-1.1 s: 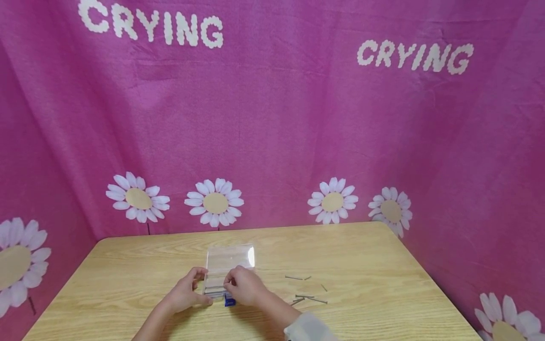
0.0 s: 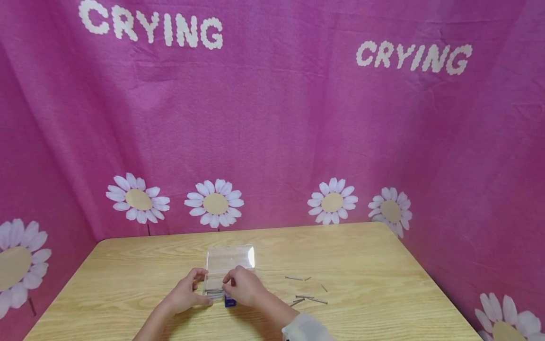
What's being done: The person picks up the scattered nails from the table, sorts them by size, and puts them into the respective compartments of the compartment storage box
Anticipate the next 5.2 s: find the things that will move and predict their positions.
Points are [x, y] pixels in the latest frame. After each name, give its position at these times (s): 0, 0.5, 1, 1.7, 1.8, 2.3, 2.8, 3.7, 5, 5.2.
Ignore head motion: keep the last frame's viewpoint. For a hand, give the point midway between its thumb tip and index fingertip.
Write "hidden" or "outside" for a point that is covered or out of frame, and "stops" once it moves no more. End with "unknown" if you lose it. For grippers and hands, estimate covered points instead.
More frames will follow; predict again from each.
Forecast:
long steel nail: [318, 301] [318, 301] hidden hidden hidden hidden [315, 300] [319, 303] [308, 293] [302, 290]
right hand: [230, 281] [238, 277] [257, 275] [284, 278] [289, 279] [310, 289] [324, 298] [328, 298] [317, 284] [311, 282]

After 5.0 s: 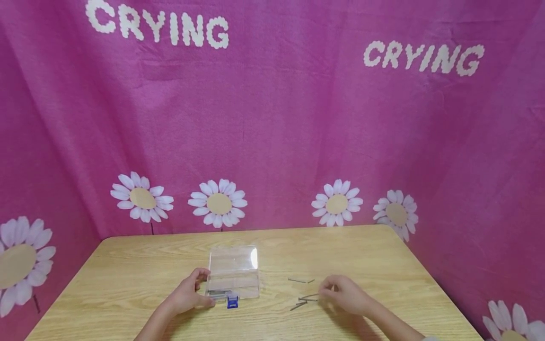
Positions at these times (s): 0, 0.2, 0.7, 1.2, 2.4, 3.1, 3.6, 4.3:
long steel nail: [312, 296] [306, 292] [286, 286] [271, 284] [244, 287] [242, 293] stops
right hand: [321, 287] [315, 285] [297, 280] [283, 276] [256, 278] [256, 282] [269, 282] [294, 284]

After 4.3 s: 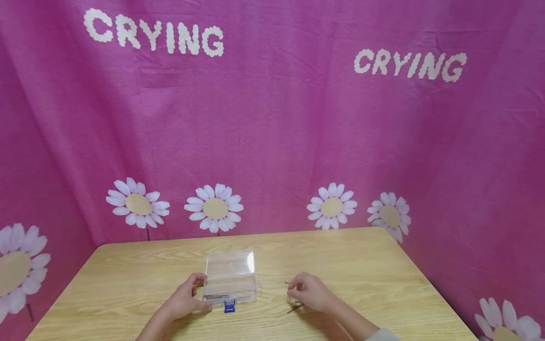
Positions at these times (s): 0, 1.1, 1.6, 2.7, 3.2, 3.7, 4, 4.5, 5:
long steel nail: hidden [304, 302] [304, 300] [282, 293] [271, 291] [260, 290] [255, 289] [251, 290] [245, 291]
right hand: [291, 286] [313, 297] [312, 295] [291, 288] [282, 286] [272, 285] [268, 284] [264, 286] [257, 286]

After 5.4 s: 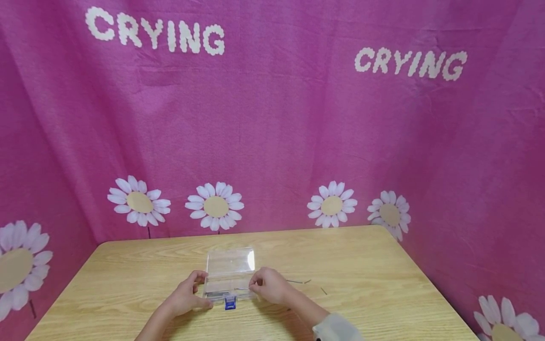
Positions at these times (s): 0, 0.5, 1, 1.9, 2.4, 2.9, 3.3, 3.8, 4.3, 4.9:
right hand: [255, 283] [253, 284] [253, 284] [276, 276] [290, 274] [302, 272] [303, 275] [301, 277] stops

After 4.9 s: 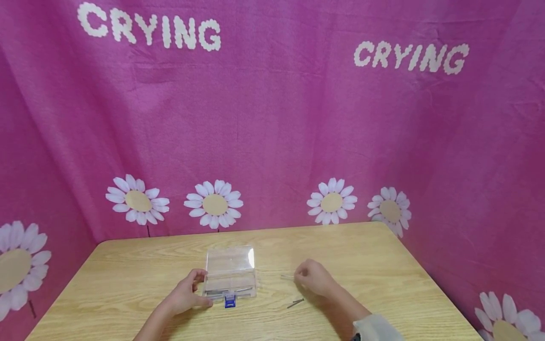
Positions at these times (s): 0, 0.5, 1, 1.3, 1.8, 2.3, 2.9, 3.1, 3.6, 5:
long steel nail: [289, 275] [282, 276] [275, 276] [271, 276] [265, 277] [254, 279] [241, 284] [239, 285] [239, 286] [243, 288]
right hand: [298, 273] [291, 273] [285, 271] [282, 272] [276, 271] [265, 275] [253, 280] [251, 280] [250, 280] [273, 279]

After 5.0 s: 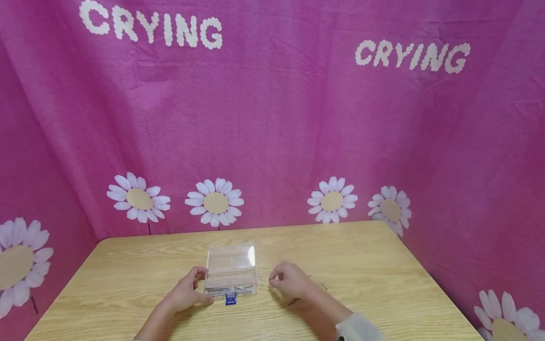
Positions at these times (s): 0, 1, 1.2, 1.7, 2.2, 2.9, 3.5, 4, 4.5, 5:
long steel nail: [294, 302] [294, 302] [296, 301] [295, 302] [293, 301] [277, 292] [265, 286] [254, 283] [246, 283] [242, 282]
right hand: [274, 277] [302, 292] [305, 294] [305, 296] [303, 295] [288, 287] [276, 280] [265, 278] [258, 279] [255, 277]

